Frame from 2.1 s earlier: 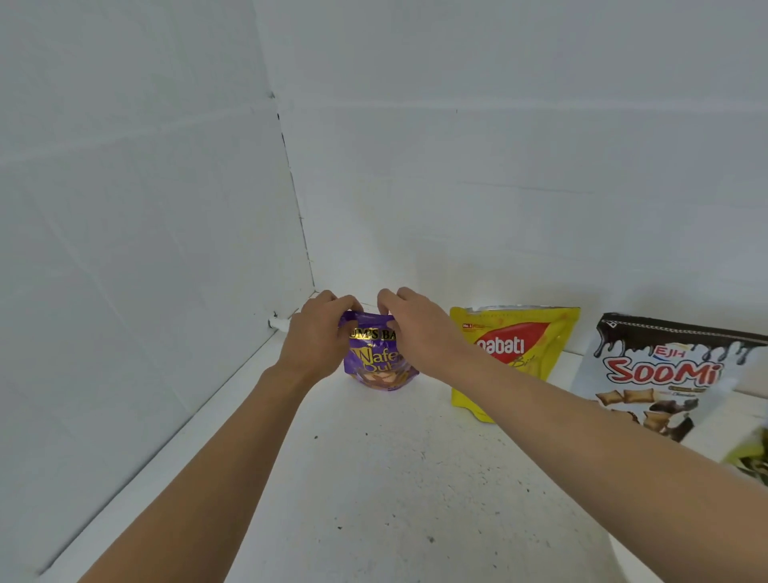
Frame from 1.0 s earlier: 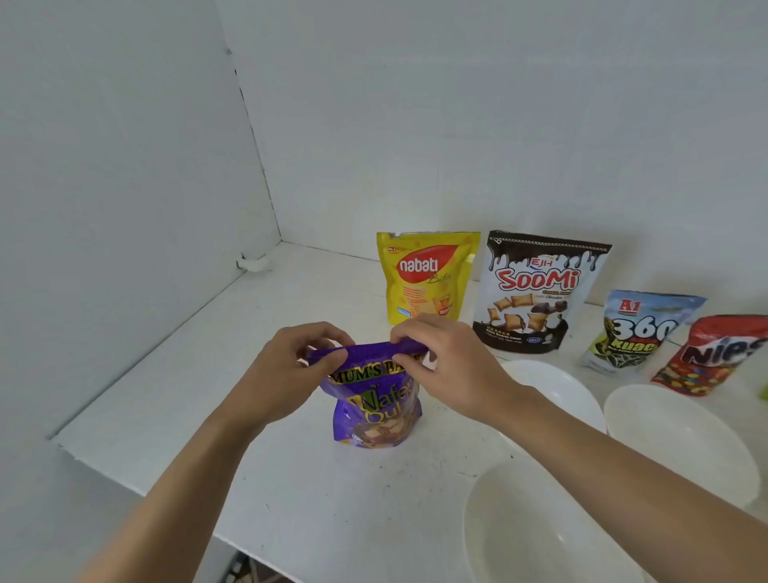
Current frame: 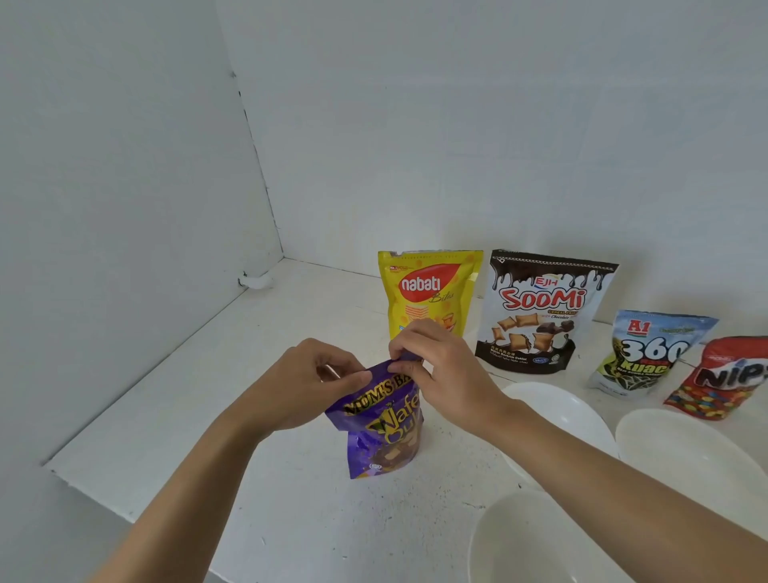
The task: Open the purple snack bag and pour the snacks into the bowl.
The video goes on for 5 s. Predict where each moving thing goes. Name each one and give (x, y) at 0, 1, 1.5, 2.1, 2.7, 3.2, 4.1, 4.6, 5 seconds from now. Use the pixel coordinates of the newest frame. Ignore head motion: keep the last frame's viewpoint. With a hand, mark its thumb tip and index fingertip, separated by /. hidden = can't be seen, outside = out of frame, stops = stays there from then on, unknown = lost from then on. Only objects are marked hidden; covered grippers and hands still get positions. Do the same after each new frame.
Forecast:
purple wafer snack bag: (382, 421) (385, 412) (385, 415) (386, 415) (386, 417) (388, 424) (393, 431) stops
left hand: (369, 369)/(370, 383) (375, 355)/(379, 376) (374, 355)/(380, 373) (372, 359)/(381, 373) (379, 360)/(385, 371) (380, 368)/(384, 387) (385, 373)/(384, 400) (388, 368)/(389, 388) (391, 374)/(386, 390)
right hand: (392, 359)/(396, 356) (398, 355)/(400, 354) (397, 355)/(396, 353) (398, 360)/(397, 354) (393, 365)/(394, 359) (402, 362)/(395, 365) (401, 366)/(389, 367) (407, 363)/(390, 367) (408, 363)/(393, 369)

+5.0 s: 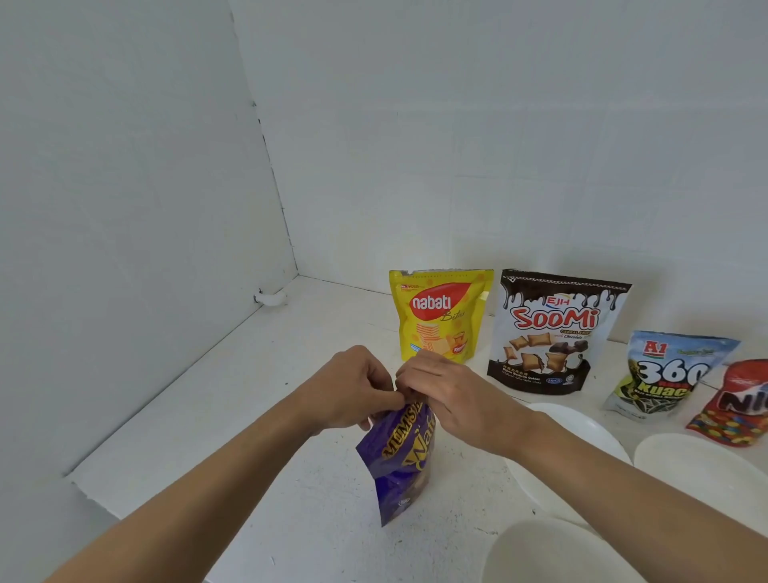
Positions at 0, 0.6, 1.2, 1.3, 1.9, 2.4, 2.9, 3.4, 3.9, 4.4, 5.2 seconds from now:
purple wafer snack bag: (400, 457) (391, 432) (391, 437) (390, 433) (404, 429) (398, 424) (400, 430) (411, 452) (419, 430) (443, 388) (515, 493)
left hand: (401, 394)/(396, 410) (381, 375)/(372, 393) (366, 406)/(375, 400) (358, 396)/(366, 395) (376, 407)/(388, 403) (371, 380)/(381, 375) (362, 445)/(366, 411) (373, 460)/(381, 460) (369, 454)/(373, 440) (372, 415)/(372, 393) (413, 448)/(414, 433)
right hand: (418, 383)/(403, 388) (422, 379)/(414, 382) (418, 393)/(408, 394) (424, 390)/(417, 392) (426, 391)/(412, 388) (417, 401)/(420, 390) (407, 409)/(414, 401) (374, 415)/(382, 410) (388, 365)/(396, 367) (469, 322)/(486, 337) (605, 444)/(624, 464)

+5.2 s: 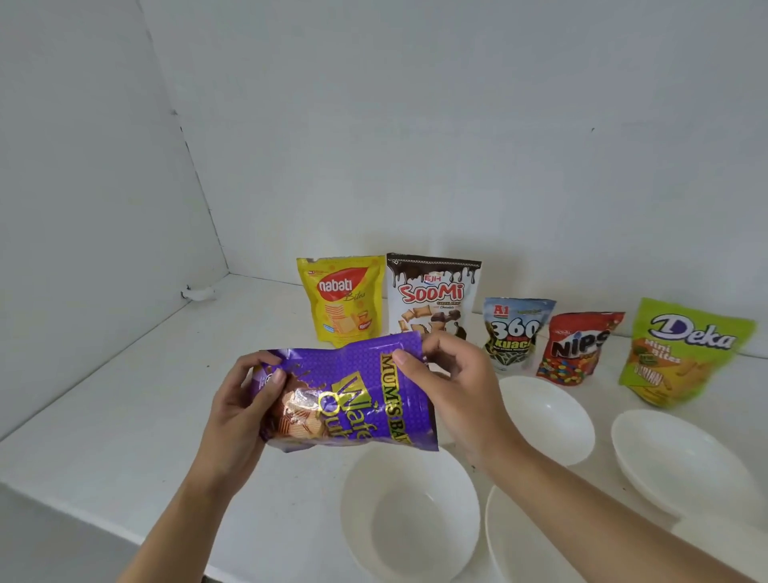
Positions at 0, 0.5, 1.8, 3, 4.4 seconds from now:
purple wafer snack bag: (348, 398) (331, 426) (356, 422) (360, 432) (350, 431)
left hand: (279, 377)/(281, 367) (280, 388)/(279, 379) (317, 372)/(320, 357) (339, 374)/(344, 357) (342, 363)/(346, 349)
right hand: (401, 354)/(418, 369) (407, 408)/(429, 434) (447, 419)/(442, 439) (448, 443)/(444, 466) (438, 451)/(432, 470)

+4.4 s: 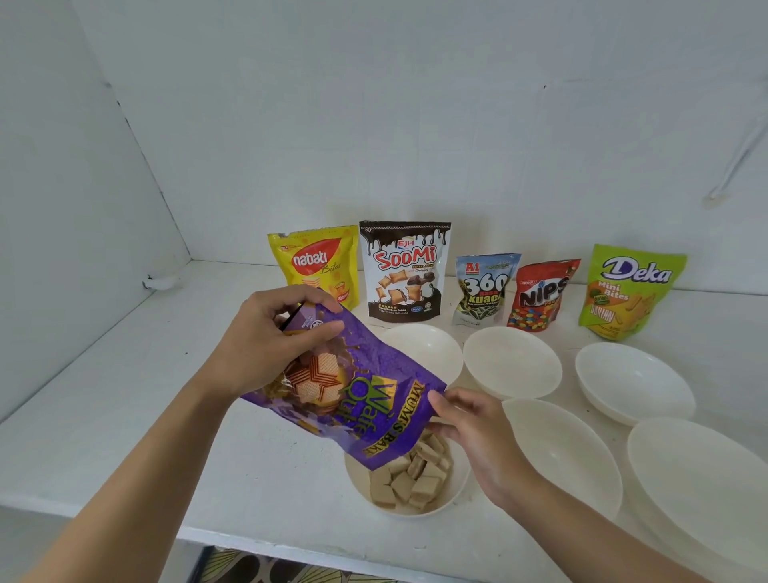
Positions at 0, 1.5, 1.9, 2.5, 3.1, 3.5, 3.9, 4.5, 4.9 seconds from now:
purple wafer snack bag: (348, 385) (367, 376) (368, 370) (367, 380) (379, 364) (396, 364) (394, 381) (394, 365) (386, 385)
left hand: (335, 321)/(337, 307) (354, 346)/(362, 298) (354, 339)/(362, 310) (372, 335)/(382, 310) (393, 316)/(401, 294) (399, 340)/(412, 271) (373, 342)/(381, 317) (364, 328)/(367, 282) (367, 348)/(371, 314)
right hand: (430, 394)/(426, 412) (438, 394)/(447, 381) (431, 405)/(443, 399) (419, 424)/(429, 416) (421, 401)/(434, 397) (428, 406)/(440, 404) (423, 426)/(442, 424) (430, 405)/(450, 407) (421, 419)/(440, 417)

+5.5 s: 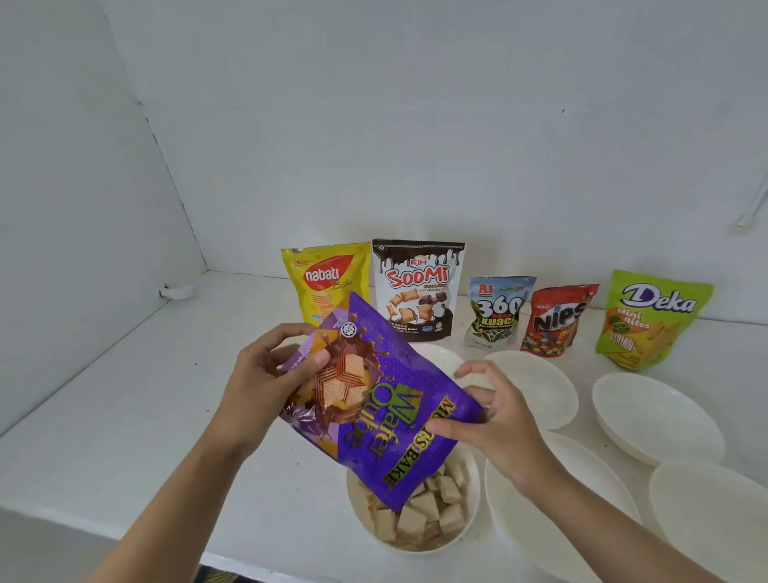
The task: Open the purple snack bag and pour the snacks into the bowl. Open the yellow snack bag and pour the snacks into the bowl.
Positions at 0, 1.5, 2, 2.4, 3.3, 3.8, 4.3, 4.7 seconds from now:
purple wafer snack bag: (374, 399) (218, 412) outside outside outside outside hidden hidden
left hand: (331, 353)/(321, 338) (164, 422)/(156, 415) outside outside outside outside (10, 544)/outside (204, 342)/(191, 367)
right hand: (432, 429)/(455, 383) (266, 382)/(269, 361) outside outside outside outside (71, 494)/(83, 489) (272, 305)/(282, 318)

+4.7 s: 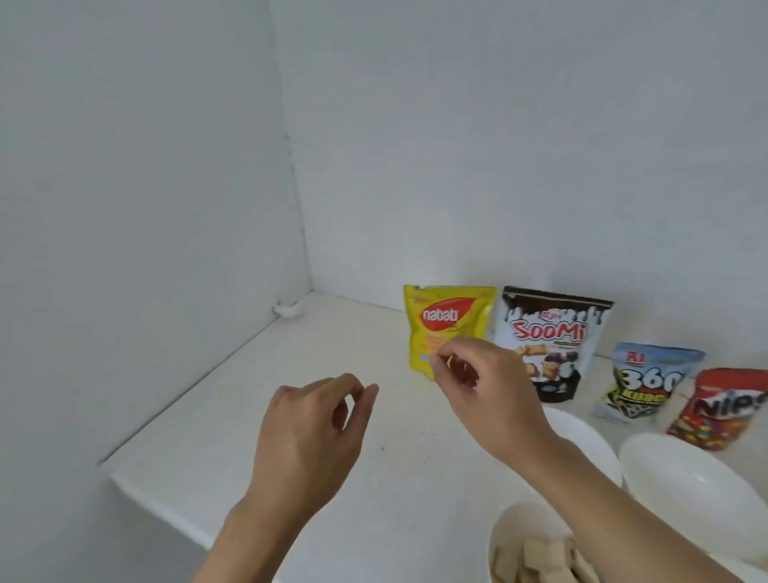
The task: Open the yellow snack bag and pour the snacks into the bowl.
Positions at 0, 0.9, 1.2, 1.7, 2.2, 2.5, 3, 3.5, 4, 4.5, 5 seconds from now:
yellow Nabati snack bag: (446, 325) (446, 337) (442, 340) (405, 375) (388, 435) (386, 441) (394, 448) (419, 445) (422, 438) (408, 426) (398, 398)
left hand: (368, 389)/(355, 415) (438, 301)/(440, 285) (426, 297)/(435, 291) (387, 325)/(397, 316) (379, 385)/(375, 394) (378, 385)/(381, 390) (389, 395)/(392, 399) (390, 403)/(402, 399) (418, 394)/(418, 395) (393, 383)/(404, 389) (374, 338)/(382, 344)
right hand: (435, 357)/(445, 374) (466, 300)/(459, 287) (480, 307)/(462, 296) (433, 319)/(429, 318) (411, 390)/(411, 388) (398, 384)/(396, 385) (400, 388)/(399, 390) (412, 383)/(402, 388) (429, 373)/(425, 380) (450, 388)/(443, 375) (459, 370)/(451, 374)

